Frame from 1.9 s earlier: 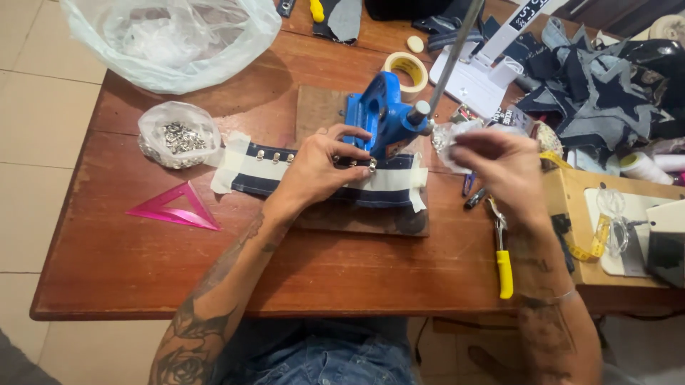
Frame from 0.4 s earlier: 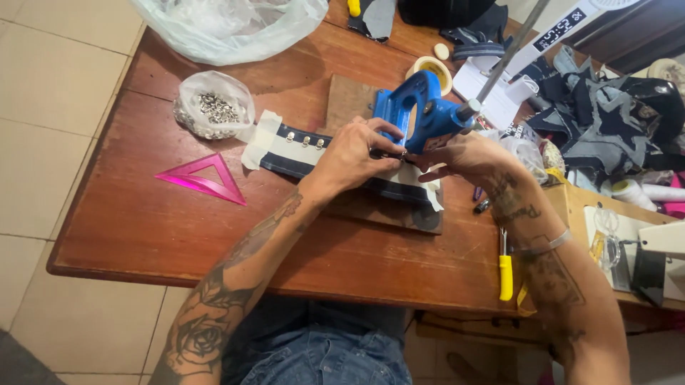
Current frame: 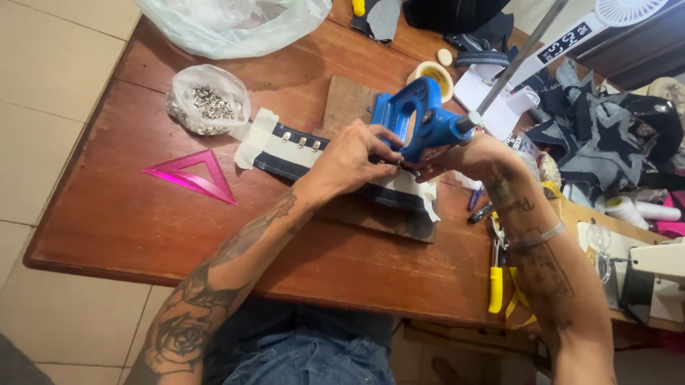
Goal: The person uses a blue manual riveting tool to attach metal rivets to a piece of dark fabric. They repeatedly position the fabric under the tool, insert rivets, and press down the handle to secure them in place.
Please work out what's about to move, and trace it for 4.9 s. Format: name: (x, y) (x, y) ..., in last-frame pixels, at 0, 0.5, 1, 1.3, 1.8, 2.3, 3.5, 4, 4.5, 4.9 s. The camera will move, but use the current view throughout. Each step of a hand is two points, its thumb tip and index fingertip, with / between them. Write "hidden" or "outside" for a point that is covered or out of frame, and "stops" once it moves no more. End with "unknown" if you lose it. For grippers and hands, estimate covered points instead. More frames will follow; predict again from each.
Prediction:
metal lever handle of the blue rivet press: (522, 51) (522, 51) (522, 51) (522, 51) (522, 51) (522, 51) hidden (543, 146) (538, 152) (626, 151)
right hand: (414, 164)/(407, 146) (412, 178)/(401, 144) (431, 173)/(436, 165) (561, 72)/(556, 76) (452, 170)/(454, 162) (412, 174)/(411, 165) unknown

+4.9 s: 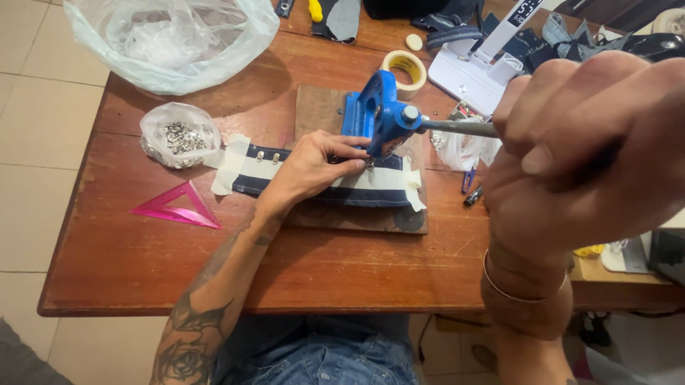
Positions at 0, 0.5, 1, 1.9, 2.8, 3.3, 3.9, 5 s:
dark denim strip with masking tape and hooks: (338, 185) (336, 186) (336, 186) (334, 184) (325, 181) (322, 177) (342, 191) (345, 186)
metal lever handle of the blue rivet press: (484, 129) (474, 138) (424, 164) (387, 179) (383, 183) (391, 179) (405, 177) (401, 181)
left hand: (364, 165)/(369, 157) (363, 167)/(369, 158) (363, 165)/(369, 158) (365, 161)/(371, 155) (353, 144)/(373, 140) (345, 132)/(356, 129) (377, 171)/(371, 153) (376, 169)/(372, 155)
right hand: (606, 41)/(560, 77) (653, 147)/(548, 172) (567, 245)/(484, 266) (506, 305)/(474, 308) (511, 301)/(469, 310) (521, 300)/(479, 306) (519, 297)/(473, 304) (508, 318)/(467, 309)

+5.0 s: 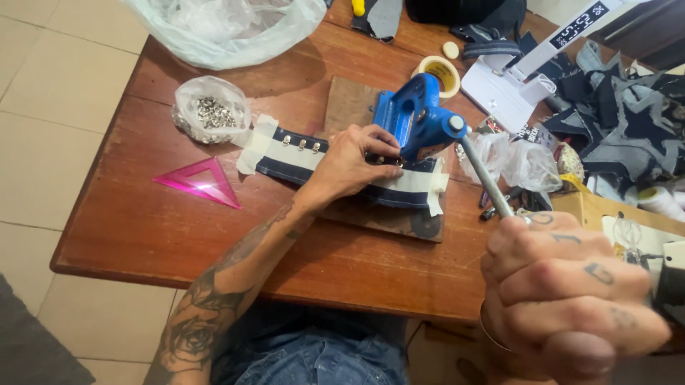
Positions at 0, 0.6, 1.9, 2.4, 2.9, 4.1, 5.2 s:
dark denim strip with masking tape and hooks: (369, 185) (367, 185) (369, 184) (366, 177) (374, 181) (376, 229) (390, 243)
metal lever handle of the blue rivet press: (493, 192) (466, 205) (519, 55) (505, 72) stops
left hand: (404, 172)/(401, 158) (400, 173)/(397, 159) (393, 172)/(403, 128) (390, 155)/(387, 154) (393, 154)/(394, 154) (394, 201)/(389, 199) (413, 235)/(409, 233)
right hand: (590, 346)/(514, 327) (430, 320)/(457, 336) outside (400, 165)/(398, 165) (403, 167)/(403, 161) (402, 200)/(408, 195) (408, 225)/(391, 230)

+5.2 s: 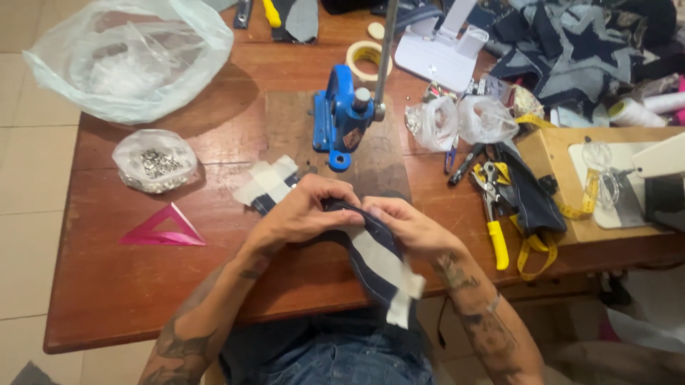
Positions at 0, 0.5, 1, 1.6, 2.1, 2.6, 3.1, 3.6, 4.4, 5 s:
dark denim strip with masking tape and hooks: (353, 233) (340, 229) (337, 243) (319, 240) (295, 234) (284, 235) (300, 225) (301, 211) (311, 219) (309, 224)
small silver rivet: hidden hidden hidden hidden (356, 151) (343, 153) stops
left hand: (363, 221)/(360, 219) (355, 209)/(354, 207) (352, 230)/(356, 228) (334, 224)/(339, 225) (311, 223)/(312, 219) (309, 222)/(315, 219) (300, 217)/(301, 197) (285, 195)/(282, 181) (333, 209)/(336, 187) (333, 213)/(337, 190)
right hand: (372, 210)/(358, 220) (369, 215)/(358, 203) (366, 223)/(375, 242) (377, 214)/(364, 197) (351, 157)/(358, 143) (341, 158)/(349, 147) (377, 205)/(388, 176) (384, 201)/(399, 180) (440, 114)/(438, 109) (462, 132)/(456, 129)

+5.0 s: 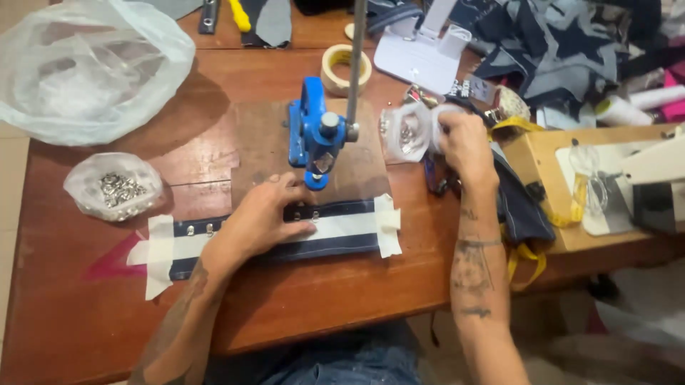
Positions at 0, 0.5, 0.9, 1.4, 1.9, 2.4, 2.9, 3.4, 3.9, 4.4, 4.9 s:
dark denim strip with masking tape and hooks: (287, 242) (281, 240) (285, 246) (298, 239) (296, 239) (291, 241) (286, 206) (279, 203) (275, 197) (292, 202) (295, 198)
left hand: (312, 228)/(315, 204) (313, 217)/(312, 200) (323, 220)/(309, 201) (326, 212)/(323, 202) (324, 211)/(323, 201) (320, 210)/(321, 205) (304, 176)/(306, 166) (305, 165)/(303, 164) (297, 173)/(288, 166) (319, 174)/(315, 159) (314, 179)/(313, 159)
right hand: (448, 133)/(441, 130) (456, 113)/(457, 107) (358, 165)/(356, 158) (321, 197)/(325, 193) (326, 202)/(326, 202) (326, 207)/(326, 204) (311, 172)/(327, 169) (307, 165)/(308, 165) (313, 163)/(318, 160) (315, 167)/(319, 163) (327, 166)/(333, 160)

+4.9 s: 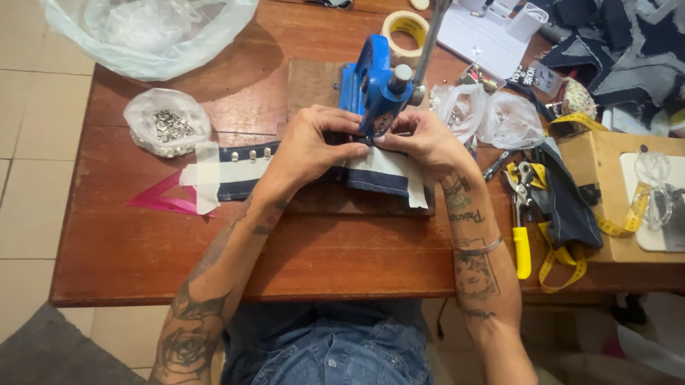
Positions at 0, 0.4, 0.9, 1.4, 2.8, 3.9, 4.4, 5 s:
dark denim strip with masking tape and hooks: (340, 171) (329, 176) (365, 163) (370, 161) (331, 172) (331, 170) (330, 171) (326, 174)
silver metal lace hook: hidden hidden hidden hidden (371, 203) (379, 193) (383, 186) (360, 141)
right hand: (376, 143)/(383, 139) (357, 162)/(361, 140) (172, 127)/(172, 125) (152, 122)/(145, 110) (364, 208)/(380, 193) (370, 195)/(383, 187) (374, 191)/(381, 185) (360, 150)/(357, 145)

